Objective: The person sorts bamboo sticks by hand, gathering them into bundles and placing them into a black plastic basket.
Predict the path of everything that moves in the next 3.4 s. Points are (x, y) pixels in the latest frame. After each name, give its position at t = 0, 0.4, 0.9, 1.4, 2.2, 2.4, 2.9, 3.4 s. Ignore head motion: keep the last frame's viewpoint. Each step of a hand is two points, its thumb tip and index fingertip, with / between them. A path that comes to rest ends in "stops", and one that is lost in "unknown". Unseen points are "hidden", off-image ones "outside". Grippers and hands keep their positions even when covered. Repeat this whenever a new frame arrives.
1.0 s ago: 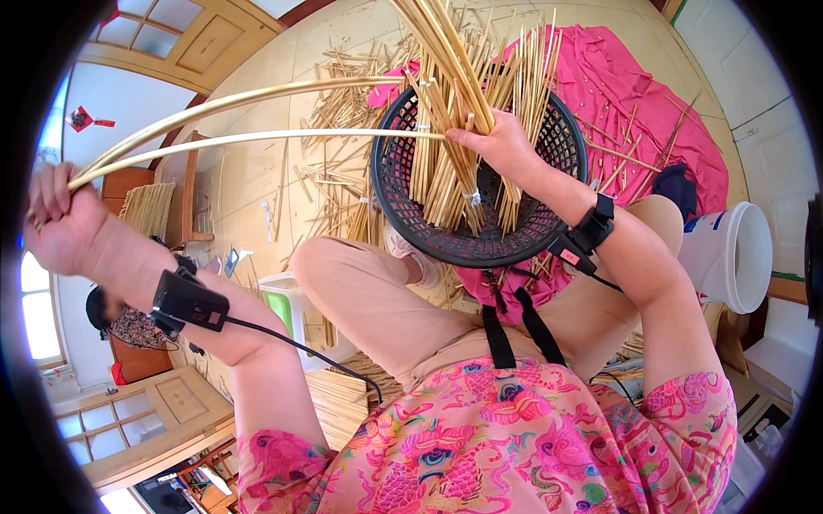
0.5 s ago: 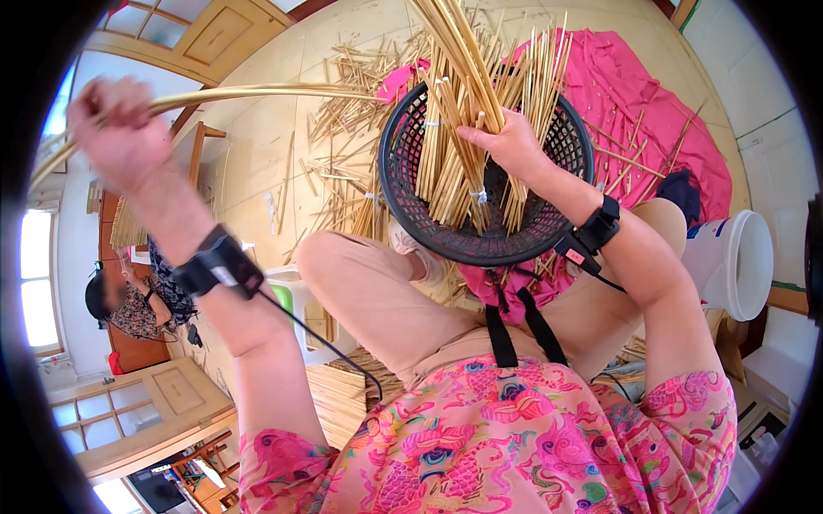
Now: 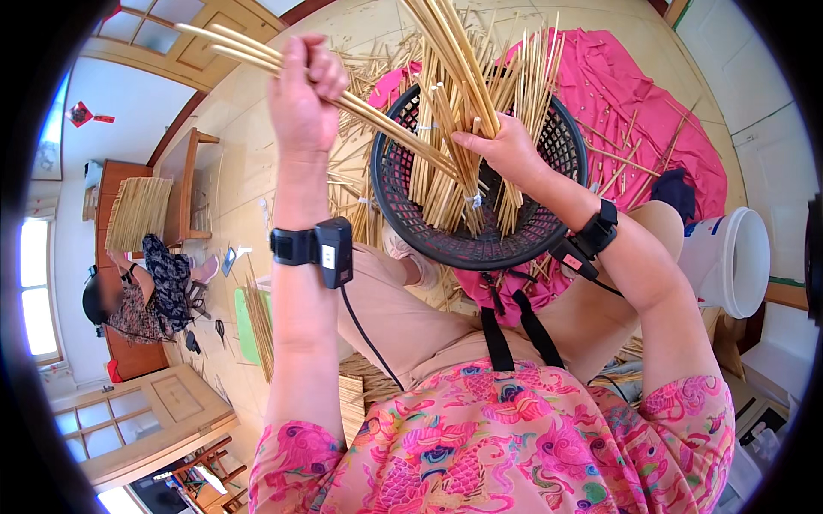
small bunch of long bamboo sticks: (354, 105) (400, 123) (411, 143) (410, 140) (410, 149) (410, 150) (423, 147) (425, 145)
left hand: (292, 40)/(324, 42) (417, 93)/(418, 86) (434, 117)/(426, 112) (436, 107)/(430, 105) (429, 120)/(428, 117) (428, 114)/(426, 103) (431, 114)/(433, 106) (438, 114)/(438, 105)

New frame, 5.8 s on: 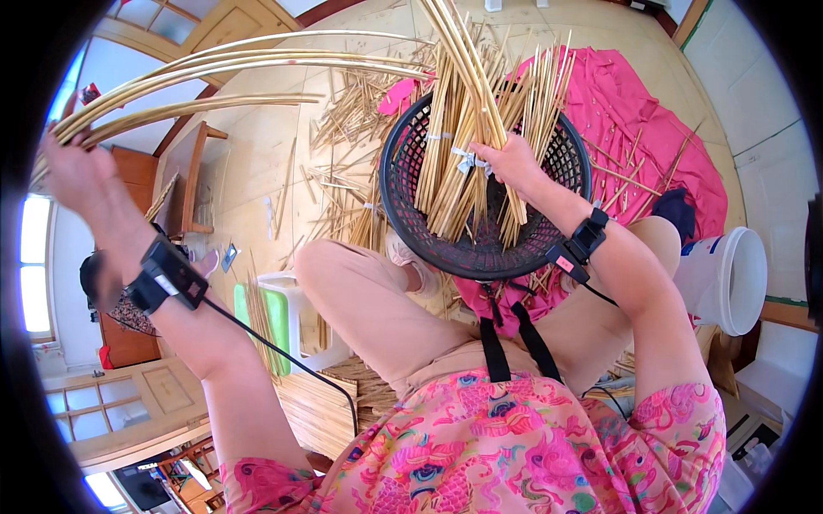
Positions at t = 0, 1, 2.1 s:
small bunch of long bamboo sticks: (212, 69) (424, 118) (450, 149)
thick bundle of long bamboo sticks: (484, 103) (482, 106) (466, 56)

